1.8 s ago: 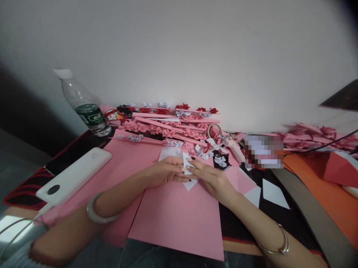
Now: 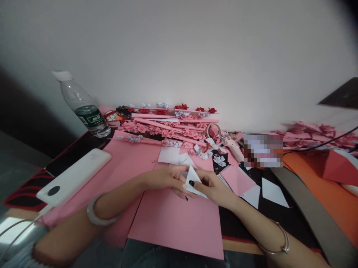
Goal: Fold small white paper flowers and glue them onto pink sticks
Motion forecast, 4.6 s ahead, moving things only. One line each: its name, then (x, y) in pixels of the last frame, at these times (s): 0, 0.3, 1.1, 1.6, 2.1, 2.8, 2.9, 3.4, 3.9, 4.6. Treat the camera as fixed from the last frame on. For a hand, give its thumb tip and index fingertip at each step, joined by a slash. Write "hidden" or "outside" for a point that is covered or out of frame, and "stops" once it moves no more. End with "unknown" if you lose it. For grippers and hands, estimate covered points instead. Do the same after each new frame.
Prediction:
small white paper square: (194, 182) (195, 179) (190, 169) (189, 167) (192, 186) (194, 189) (192, 177) (188, 170) (194, 163) (195, 168)
left hand: (189, 188)/(201, 173) (191, 181)/(197, 172) (192, 176)/(184, 179) (189, 173)/(182, 176) (191, 192)/(183, 193) (191, 193)/(184, 195) (190, 180)/(184, 185) (189, 176)/(183, 179) (186, 167)/(178, 171) (193, 174)/(192, 172)
right hand: (191, 183)/(191, 188) (192, 178)/(192, 183) (195, 171)/(202, 183) (196, 170)/(203, 182) (193, 179)/(200, 185) (199, 167)/(199, 177) (197, 172)/(195, 163) (192, 184)/(190, 162) (198, 169)/(196, 169) (198, 170)/(196, 171)

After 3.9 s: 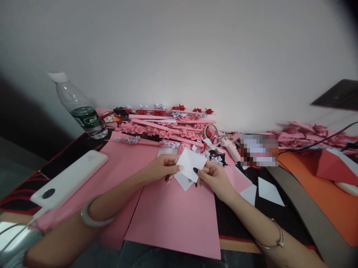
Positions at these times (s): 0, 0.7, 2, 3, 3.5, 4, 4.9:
small white paper square: (191, 163) (192, 168) (189, 166) (186, 166) (186, 166) (192, 176) (190, 169)
left hand: (183, 168)/(175, 171) (190, 174)/(190, 173) (192, 177)/(196, 174) (189, 172)/(194, 172) (190, 174)/(193, 172) (188, 182)/(194, 171) (192, 175)/(187, 181)
right hand: (195, 169)/(193, 169) (195, 170)/(193, 171) (202, 171)/(194, 155) (200, 175)/(185, 163) (200, 179)/(186, 162) (193, 173)/(198, 178) (194, 170)/(200, 180)

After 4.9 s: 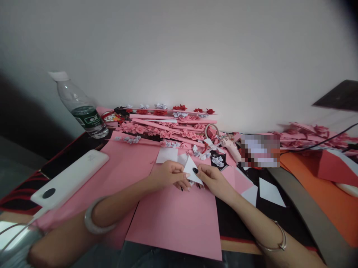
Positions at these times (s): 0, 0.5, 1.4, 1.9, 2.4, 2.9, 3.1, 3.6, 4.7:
small white paper square: (191, 170) (188, 164) (193, 193) (188, 166) (191, 163) (190, 165) (189, 168) (192, 172) (190, 180)
left hand: (193, 176)/(188, 182) (187, 167)/(183, 174) (192, 197)/(181, 200) (188, 169)/(186, 176) (189, 171)/(183, 177) (188, 170)/(192, 166) (188, 171)/(189, 172) (183, 167)/(189, 165) (187, 176)/(185, 177)
right hand: (195, 170)/(201, 181) (196, 169)/(202, 182) (195, 174)/(201, 182) (193, 178)/(192, 160) (201, 166)/(194, 161) (196, 169)/(195, 171) (196, 170)/(194, 169) (206, 165)/(199, 167) (193, 174)/(203, 179)

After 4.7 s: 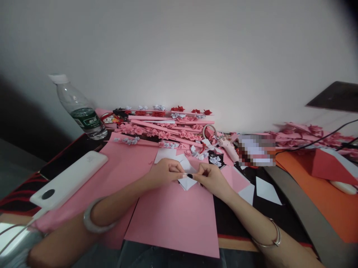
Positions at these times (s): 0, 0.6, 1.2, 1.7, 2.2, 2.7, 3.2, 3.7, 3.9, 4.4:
small white paper square: (188, 179) (188, 173) (190, 175) (187, 167) (189, 170) stops
left hand: (185, 176)/(183, 177) (183, 164)/(178, 171) (184, 170)/(185, 175) (185, 165)/(185, 167) (181, 165)/(185, 164) (185, 169)/(186, 162) (185, 169)/(188, 166) stops
right hand: (191, 173)/(201, 179) (197, 165)/(207, 173) (198, 162)/(203, 174) (194, 169)/(192, 168) (199, 169)/(192, 164) (193, 170)/(189, 163) stops

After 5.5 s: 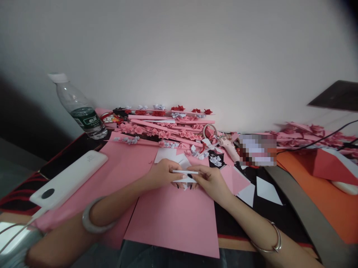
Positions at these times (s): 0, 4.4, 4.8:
small white paper square: (185, 176) (189, 171) (190, 168)
right hand: (191, 176)/(187, 173) (197, 165)/(200, 177) (197, 165)/(200, 176)

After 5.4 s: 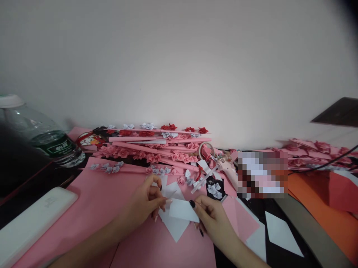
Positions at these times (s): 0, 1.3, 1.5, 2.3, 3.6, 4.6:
small white paper square: (182, 210) (181, 218) (181, 212) (184, 204) outside outside
left hand: (168, 197)/(160, 191) (174, 227)/(185, 206) (177, 224)/(184, 204) (176, 207)/(180, 206) (176, 205)/(180, 204) (172, 198)/(177, 205)
right hand: (192, 201)/(197, 218) (189, 206)/(197, 223) (187, 221)/(191, 219) (189, 207)/(186, 207) (182, 241)/(185, 224) outside/(170, 264)

